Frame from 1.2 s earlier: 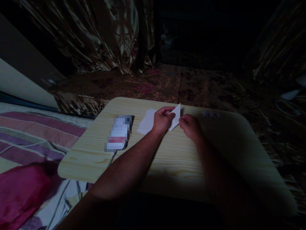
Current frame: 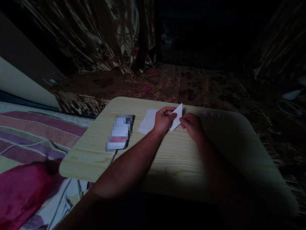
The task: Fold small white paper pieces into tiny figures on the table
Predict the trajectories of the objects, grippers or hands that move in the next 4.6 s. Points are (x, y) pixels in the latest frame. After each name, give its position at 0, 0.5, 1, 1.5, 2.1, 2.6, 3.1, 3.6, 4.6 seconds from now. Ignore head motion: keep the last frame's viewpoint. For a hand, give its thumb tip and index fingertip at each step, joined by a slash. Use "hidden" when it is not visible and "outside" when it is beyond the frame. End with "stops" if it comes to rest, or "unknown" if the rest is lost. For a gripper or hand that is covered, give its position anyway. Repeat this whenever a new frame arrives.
folded white paper piece: (176, 117) (177, 118) (179, 119) (180, 120) (180, 122) stops
left hand: (178, 114)/(176, 110) (179, 115)/(177, 111) (181, 116)/(179, 112) (181, 117)/(180, 113) (182, 119)/(181, 115) stops
right hand: (180, 118)/(182, 122) (180, 118)/(182, 121) (182, 117)/(183, 120) (182, 116)/(185, 119) (184, 116)/(186, 118) (185, 115)/(187, 117) (187, 114)/(189, 116) stops

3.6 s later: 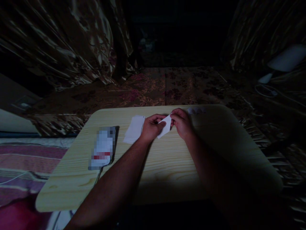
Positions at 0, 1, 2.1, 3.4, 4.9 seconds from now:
left hand: (167, 123)/(166, 118) (166, 122)/(166, 117) (162, 119)/(162, 117) stops
right hand: (170, 115)/(173, 115) (169, 116)/(171, 116) (165, 119)/(168, 122) (166, 121)/(164, 120) (165, 119)/(167, 117)

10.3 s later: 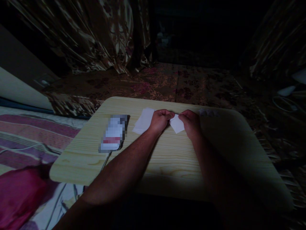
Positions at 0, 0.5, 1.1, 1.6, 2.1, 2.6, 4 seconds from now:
folded white paper piece: (177, 124) (177, 123) (178, 123) (180, 122) (181, 121) (181, 119) (174, 120)
right hand: (179, 115)/(180, 117) (179, 115)/(180, 117) (180, 114)/(182, 116) (182, 114)/(183, 115) (184, 113)/(184, 115) (184, 112)/(185, 114) (181, 116)/(181, 116)

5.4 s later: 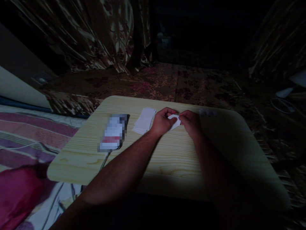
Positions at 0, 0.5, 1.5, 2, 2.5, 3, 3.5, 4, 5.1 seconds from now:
folded white paper piece: (175, 121) (175, 120) (175, 120) (176, 122) (176, 121) (177, 122) (178, 115) (173, 112) (176, 117)
left hand: (177, 119)/(175, 114) (177, 118)/(175, 113) (176, 118)/(175, 115) (177, 119)/(176, 116) (177, 119)/(175, 115) (178, 119)/(177, 117) (177, 117)/(172, 109) (172, 112)/(168, 108) (172, 113)/(173, 109)
right hand: (179, 117)/(179, 117) (179, 117)/(179, 117) (179, 116)/(179, 116) (179, 116)/(179, 116) (179, 116)/(179, 116) (179, 117)/(179, 117) (184, 111)/(184, 112) (178, 114)/(181, 116) (178, 115)/(175, 110)

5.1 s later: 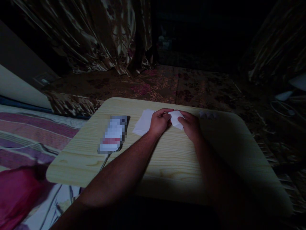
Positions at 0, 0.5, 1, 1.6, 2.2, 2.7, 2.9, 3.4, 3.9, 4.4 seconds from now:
left hand: (172, 115)/(173, 111) (170, 114)/(171, 113) (171, 114)/(171, 111) (174, 114)/(172, 112) (180, 120)/(176, 113) (179, 119)/(177, 115) (178, 118)/(177, 113) stops
right hand: (179, 118)/(175, 112) (178, 117)/(173, 115) (174, 120)/(174, 118) (170, 124)/(174, 120) (177, 116)/(180, 116) (178, 115)/(180, 117) stops

